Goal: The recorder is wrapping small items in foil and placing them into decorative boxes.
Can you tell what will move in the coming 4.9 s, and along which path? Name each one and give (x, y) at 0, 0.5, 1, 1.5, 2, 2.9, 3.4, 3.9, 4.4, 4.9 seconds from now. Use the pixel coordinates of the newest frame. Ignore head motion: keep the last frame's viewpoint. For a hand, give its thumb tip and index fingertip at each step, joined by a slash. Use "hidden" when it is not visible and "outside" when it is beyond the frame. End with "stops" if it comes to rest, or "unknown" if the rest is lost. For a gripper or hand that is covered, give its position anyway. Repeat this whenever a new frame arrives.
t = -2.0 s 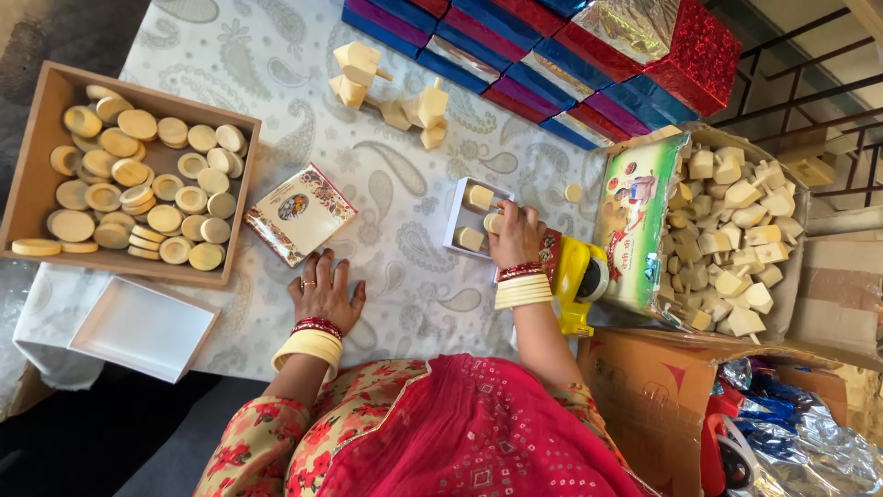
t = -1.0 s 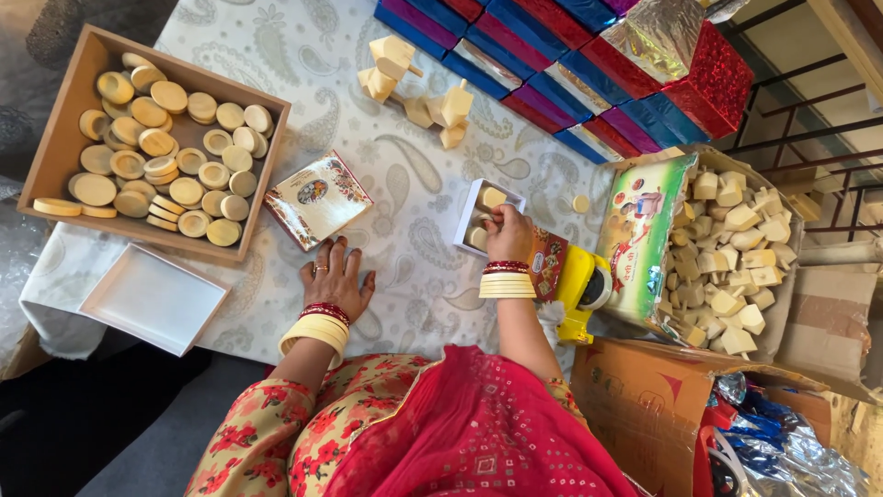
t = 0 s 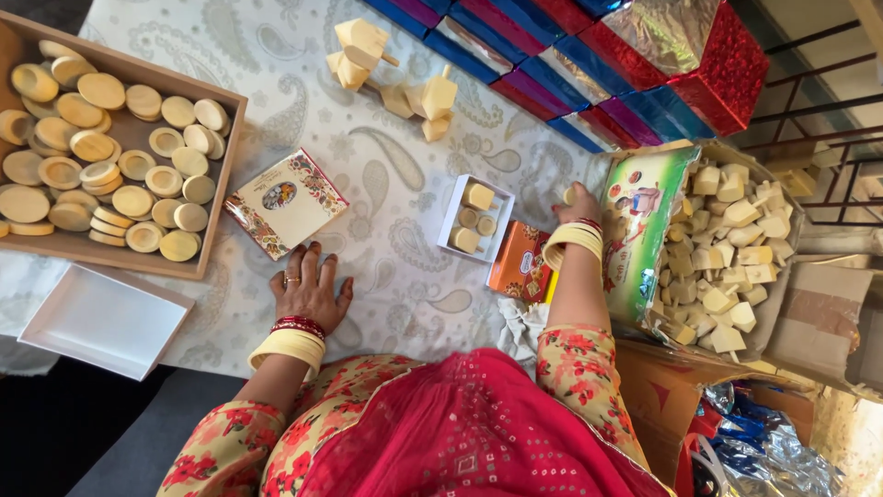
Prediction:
round wooden disc: (570, 195) (515, 214) (466, 217) (486, 230) (484, 235) (663, 352) (663, 352) (663, 352) (663, 352) hidden
small white box tray with wooden pieces: (476, 218) (476, 218) (476, 218) (476, 218) (476, 218) (476, 218) (487, 213) (474, 270) (505, 297) (505, 297)
cream floral box lid: (286, 204) (286, 204) (286, 204) (286, 204) (286, 204) (286, 204) (286, 204) (286, 204) (330, 179) (453, 247)
left hand: (348, 283)/(332, 256) (345, 280)/(327, 253) (346, 281)/(329, 254) (346, 281)/(330, 252) (352, 281)/(336, 253) (350, 268)/(343, 242) (443, 239)/(445, 224) (408, 282)/(405, 276) (339, 215)/(311, 148) (466, 266)/(438, 207)
right hand: (555, 205)/(572, 183) (514, 212)/(520, 199) (468, 210)/(471, 199) (490, 218)/(499, 209) (486, 218)/(492, 212) (503, 346)/(507, 344) (475, 359)/(486, 364) (468, 353)/(478, 358) (498, 359)/(503, 357) (513, 343)/(518, 338)

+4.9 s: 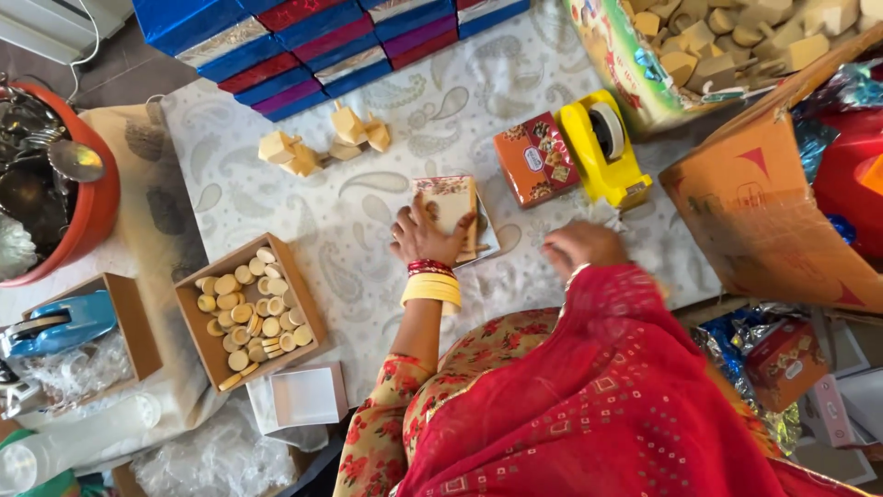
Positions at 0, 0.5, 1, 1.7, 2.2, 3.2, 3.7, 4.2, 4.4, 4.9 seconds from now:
small white box tray with wooden pieces: (479, 232) (471, 249) hidden hidden hidden hidden hidden hidden hidden hidden
cream floral box lid: (447, 214) (457, 213) (457, 222) (464, 220) (449, 178) (438, 108) stops
left hand: (473, 217)/(419, 196) (466, 250)/(438, 230) (465, 263)/(438, 243) (469, 260)/(438, 236) (469, 264)/(440, 242) (445, 240)/(427, 228) (436, 245)/(424, 233) (446, 251)/(434, 237) stops
right hand: (547, 248)/(548, 241) (494, 245)/(484, 220) (494, 259)/(477, 224) (495, 232)/(508, 198) (469, 218)/(459, 197) (533, 241)/(522, 229) (780, 351)/(791, 360) outside outside outside

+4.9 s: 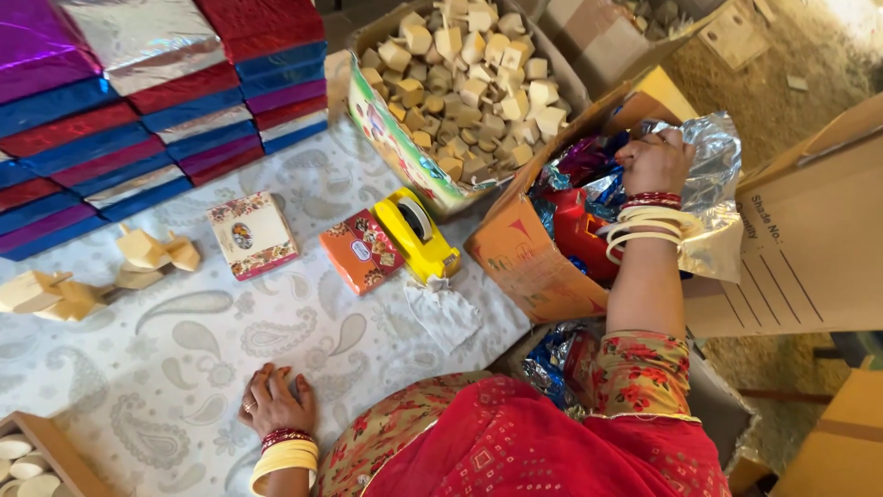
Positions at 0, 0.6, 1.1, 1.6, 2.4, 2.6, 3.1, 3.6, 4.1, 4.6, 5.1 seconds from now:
red and silver foil sheet: hidden hidden hidden hidden (545, 243) (550, 271) (553, 277) (486, 294) (568, 275) (499, 269) (459, 312)
purple and silver foil sheet: (585, 156) (575, 154) (570, 152) (588, 152) (407, 174) (433, 216) (386, 219) (314, 270) (372, 291) (653, 128) hidden
blue and silver foil sheet: hidden hidden hidden hidden (510, 206) (525, 251) (542, 240) (563, 237) (530, 254) (561, 180) (592, 149)
left hand: (300, 379)/(285, 370) (301, 378)/(288, 370) (301, 376)/(286, 368) (301, 374)/(287, 366) (300, 364)/(283, 358) (328, 339)/(326, 326) (353, 288)/(349, 269) (276, 328)/(275, 302) (317, 391)/(310, 348) (466, 287)/(439, 219) (408, 335)/(405, 312)
right hand: (626, 150)/(620, 159) (590, 160)/(586, 138) (577, 170)/(580, 164) (610, 140)/(622, 149) (404, 269)/(402, 265) (421, 297)/(423, 300) (454, 316)/(447, 315) (484, 274)/(490, 246) (443, 277)/(437, 266) (587, 204)/(581, 191) (646, 157)/(641, 141)

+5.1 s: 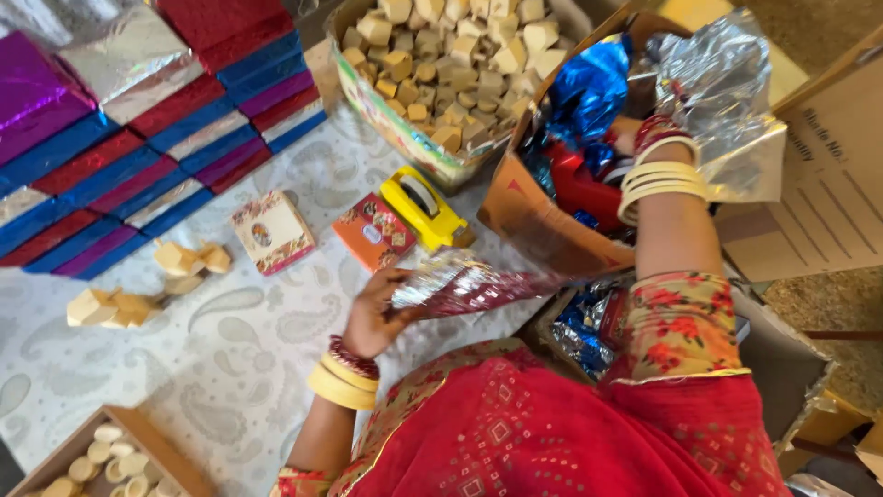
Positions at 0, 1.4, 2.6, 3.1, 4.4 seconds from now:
red and silver foil sheet: (469, 286) (338, 346) hidden (351, 291) (300, 267)
purple and silver foil sheet: hidden hidden (730, 145) (644, 42) hidden
left hand: (418, 310)/(415, 288) (269, 397)/(241, 397) unknown
right hand: (675, 110)/(669, 93) (387, 373)/(383, 364) (747, 202)/(755, 174) (622, 95)/(656, 39) (637, 121)/(644, 110)

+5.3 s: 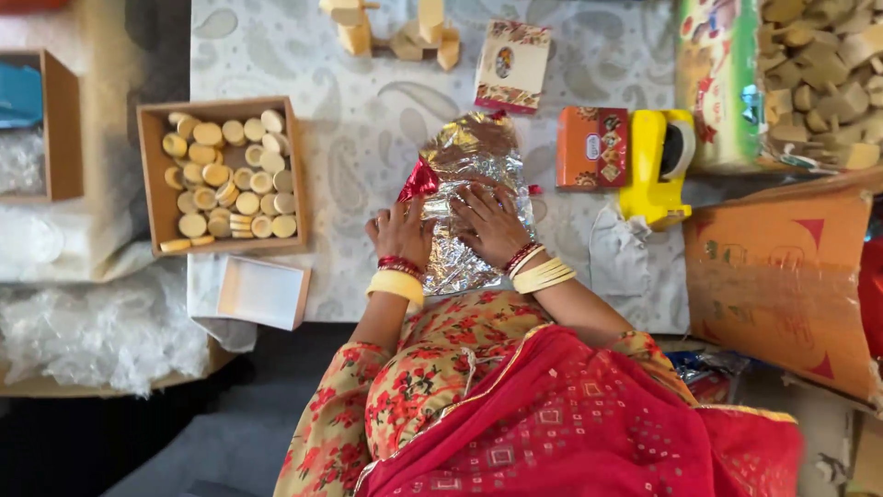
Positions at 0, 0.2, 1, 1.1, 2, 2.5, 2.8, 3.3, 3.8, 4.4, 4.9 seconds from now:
red and silver foil sheet: (466, 204) (466, 207) (448, 190) (446, 191) (452, 192) (461, 188) (467, 186) (460, 187) (451, 190) (464, 190) (454, 191)
left hand: (437, 225)/(418, 195) (437, 211)/(424, 192) (447, 184)/(432, 146) (449, 187)/(428, 142) (445, 183)/(416, 138) (439, 178)/(421, 133) (440, 178)/(421, 132) (442, 181)/(421, 133) (442, 184)/(422, 135) (480, 211)/(463, 173) (454, 214)/(420, 173)
right hand: (458, 236)/(452, 199) (456, 242)/(449, 204) (446, 165)/(439, 144) (443, 169)/(446, 133) (450, 222)/(449, 181) (455, 242)/(456, 205) (434, 284)/(409, 261) (448, 277)/(433, 270) (470, 204)/(489, 160) (479, 197)/(490, 152) (471, 217)/(475, 173)

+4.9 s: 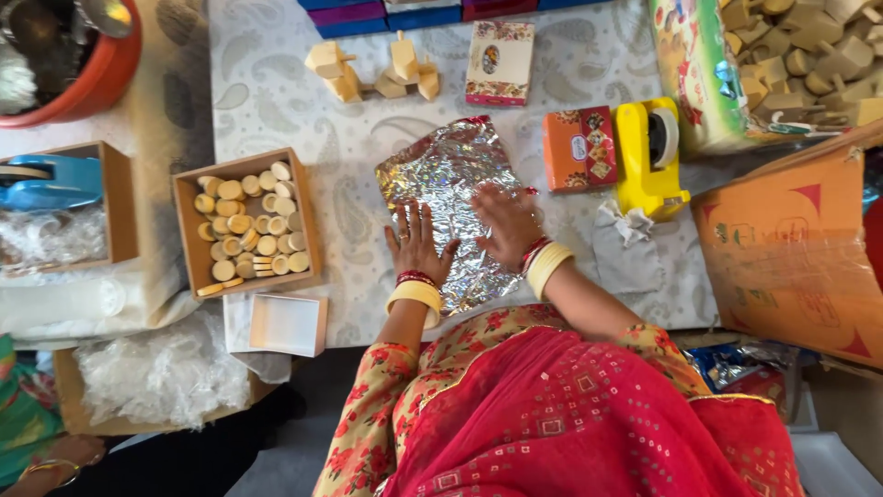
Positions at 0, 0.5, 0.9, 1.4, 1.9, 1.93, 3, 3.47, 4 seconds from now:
orange decorative box with white underside: (579, 148) (579, 148) (581, 152) (586, 156) (570, 152) (570, 153) (475, 223) (468, 224) (468, 221)
red and silver foil sheet: (453, 214) (455, 214) (464, 229) stops
left hand: (461, 235)/(424, 202) (455, 242)/(421, 207) (458, 248)/(432, 205) (457, 252)/(439, 214) (457, 253)/(440, 215) (457, 253)/(441, 215) (464, 265)/(428, 212) stops
right hand: (478, 236)/(475, 193) (510, 259)/(513, 217) (585, 189)/(624, 174) (591, 179)/(640, 177) (587, 174)/(592, 176) (586, 176)/(591, 176) (515, 242)/(499, 235) (504, 247)/(507, 210) (505, 248)/(506, 208)

